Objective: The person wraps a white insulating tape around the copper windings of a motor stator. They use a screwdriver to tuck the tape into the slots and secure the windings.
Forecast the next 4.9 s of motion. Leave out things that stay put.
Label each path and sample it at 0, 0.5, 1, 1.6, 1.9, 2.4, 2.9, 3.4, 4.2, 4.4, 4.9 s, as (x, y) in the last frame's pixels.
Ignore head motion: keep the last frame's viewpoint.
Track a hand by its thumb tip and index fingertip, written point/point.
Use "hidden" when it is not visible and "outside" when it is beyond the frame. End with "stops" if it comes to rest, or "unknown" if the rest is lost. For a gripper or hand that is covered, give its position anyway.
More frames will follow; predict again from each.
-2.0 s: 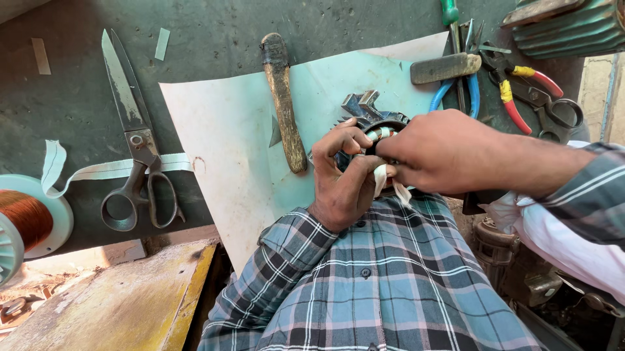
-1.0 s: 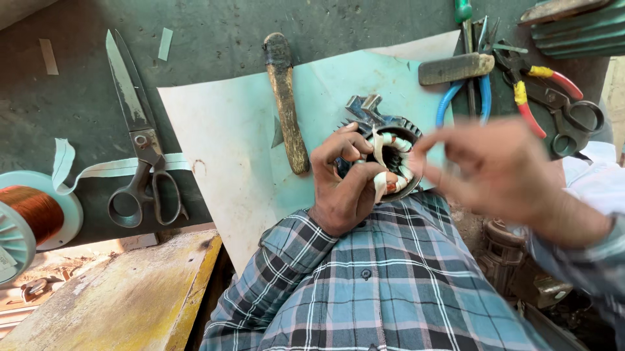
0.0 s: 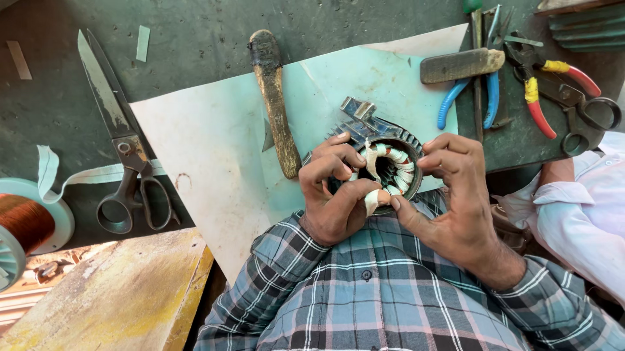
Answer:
blue finned motor stator: (379, 161) (380, 161) (378, 159) (366, 157) (368, 163) (372, 162) (374, 155) (372, 149) (373, 162) (373, 167) (379, 175)
white insulating tape strip: (372, 199) (372, 199) (370, 197) (375, 191) (373, 194) (376, 195) (378, 194) (391, 206) (392, 234) (387, 225) (393, 224)
left hand: (396, 196)/(375, 185) (395, 194)/(375, 184) (393, 193)/(375, 183) (386, 187)/(370, 181) (387, 188)/(371, 180) (389, 190)/(370, 181) (388, 185)/(377, 179) (401, 205)/(390, 194) (386, 221)/(380, 208) (380, 207)/(388, 193) (382, 211)/(390, 210)
right hand: (395, 199)/(425, 158) (394, 200)/(418, 174) (391, 214)/(399, 204) (378, 194)/(399, 189) (428, 188)/(437, 192) (386, 206)/(397, 201) (399, 202)/(405, 197) (390, 207)/(386, 186) (402, 228)/(392, 229) (392, 213)/(391, 213) (382, 282)/(395, 285)

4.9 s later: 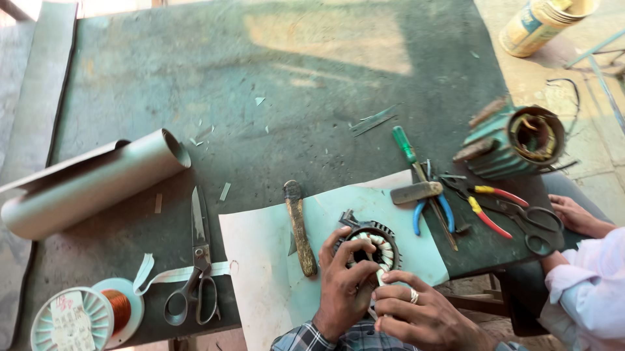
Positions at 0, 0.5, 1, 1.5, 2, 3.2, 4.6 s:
blue finned motor stator: (365, 246) (358, 233) (354, 229) (368, 233) (368, 239) (369, 241) (370, 266)
white insulating tape strip: (381, 279) (472, 277) (484, 313) (420, 274) (392, 266) (414, 253) (386, 232)
left hand: (375, 275)/(377, 269) (378, 263)/(374, 261) (375, 270)/(372, 263) (384, 271)/(384, 265) (375, 271)/(382, 263) (375, 273)/(374, 265) (365, 269)/(366, 266)
right hand: (383, 331)/(390, 327) outside (561, 292)/(551, 255) (430, 253)/(432, 248) (403, 269)/(394, 251) (431, 267)/(438, 262) (412, 232)/(416, 223)

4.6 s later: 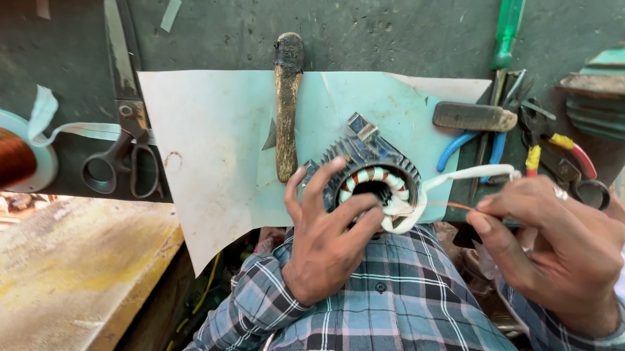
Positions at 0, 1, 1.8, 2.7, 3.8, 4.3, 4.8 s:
blue finned motor stator: (369, 177) (361, 191) (367, 200) (373, 173) (373, 173) (381, 178) (387, 217)
white insulating tape strip: (430, 185) (439, 202) (387, 240) (387, 244) (376, 234) (388, 239) (384, 269)
thin copper wire piece: (449, 205) (472, 241) (432, 163) stops
left hand: (372, 221)/(376, 218) (366, 227)/(365, 222) (382, 237)/(348, 261) (370, 252)/(379, 255) (371, 251)/(366, 246) (370, 253)/(371, 243) (358, 277)/(365, 267)
right hand: (475, 210)/(491, 201) (511, 235)/(516, 219) (408, 232)/(404, 218) (409, 260)/(411, 248) (370, 259)/(369, 253) (473, 285)/(465, 172) (431, 268)/(413, 182)

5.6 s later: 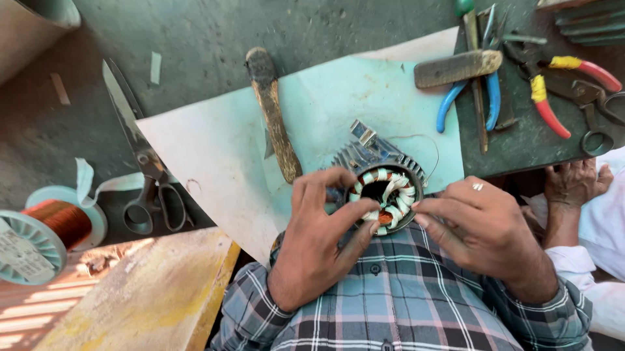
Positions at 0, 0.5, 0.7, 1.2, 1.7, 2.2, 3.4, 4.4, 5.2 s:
white insulating tape strip: (379, 227) (388, 219) (383, 229) (387, 228) (383, 223) (384, 227) (396, 229) (390, 226) (386, 228)
left hand: (373, 230)/(373, 207) (385, 225)/(388, 204) (370, 225)/(386, 211) (370, 228)/(384, 223) (370, 222)/(379, 195) (374, 224)/(379, 199) (380, 240)/(379, 230) (377, 232)/(381, 230) (372, 234)/(376, 230)
right hand: (422, 220)/(422, 205) (423, 217)/(422, 203) (423, 221)/(422, 206) (415, 225)/(413, 208) (393, 241)/(393, 225) (399, 238)/(406, 225) (403, 242)/(408, 228) (401, 245)/(406, 233) (399, 238)/(395, 225)

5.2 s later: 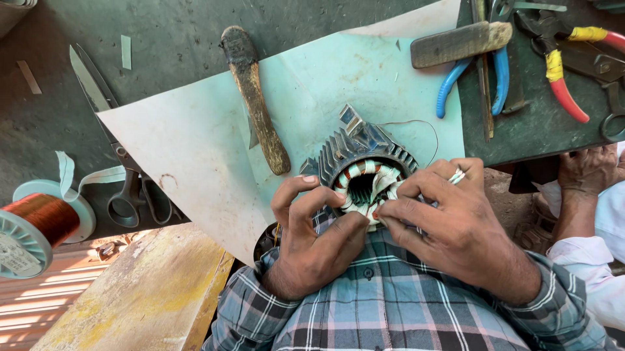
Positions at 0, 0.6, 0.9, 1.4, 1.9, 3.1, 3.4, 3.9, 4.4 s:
blue finned motor stator: (364, 172) (365, 170) (368, 168) (371, 171) (372, 174) (371, 172) (371, 169) (370, 172) (377, 171)
white insulating tape strip: (372, 215) (377, 216) (382, 216) (385, 216) (388, 213) stops
left hand: (359, 222)/(361, 218) (369, 226)/(370, 219) (371, 233)/(378, 221) (361, 230)/(372, 218) (369, 218)/(385, 203) (380, 213)/(381, 209) (379, 217)/(380, 211) (381, 219)/(378, 211) (393, 242)/(372, 226)
right hand: (386, 226)/(381, 213) (384, 231)/(389, 216) (388, 232)/(395, 219) (403, 233)/(404, 219) (389, 223)/(404, 221) (395, 232)/(403, 218) (398, 225)/(397, 208) (397, 229)/(399, 214) (401, 230)/(405, 214)

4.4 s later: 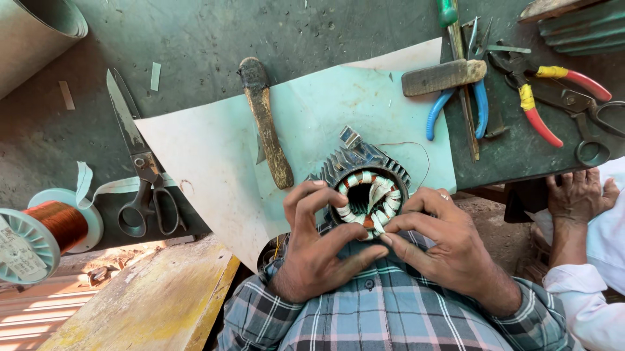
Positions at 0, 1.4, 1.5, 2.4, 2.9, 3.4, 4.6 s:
blue finned motor stator: (365, 187) (366, 192) (367, 191) (359, 198) (351, 201) stops
white insulating tape strip: (377, 225) (379, 230) (380, 225) (375, 232) (360, 237) (356, 201) (359, 202)
left hand: (380, 251)/(361, 235) (369, 244)/(371, 237) (370, 244)/(374, 234) (360, 255)/(367, 243) (342, 226)/(332, 198) (360, 217)/(354, 203) (364, 201)/(351, 198)
right hand: (388, 242)/(391, 226) (391, 247)/(393, 234) (390, 246)/(394, 234) (387, 213)/(375, 200) (360, 216)/(353, 199) (361, 215)/(361, 200) (363, 209)/(353, 202)

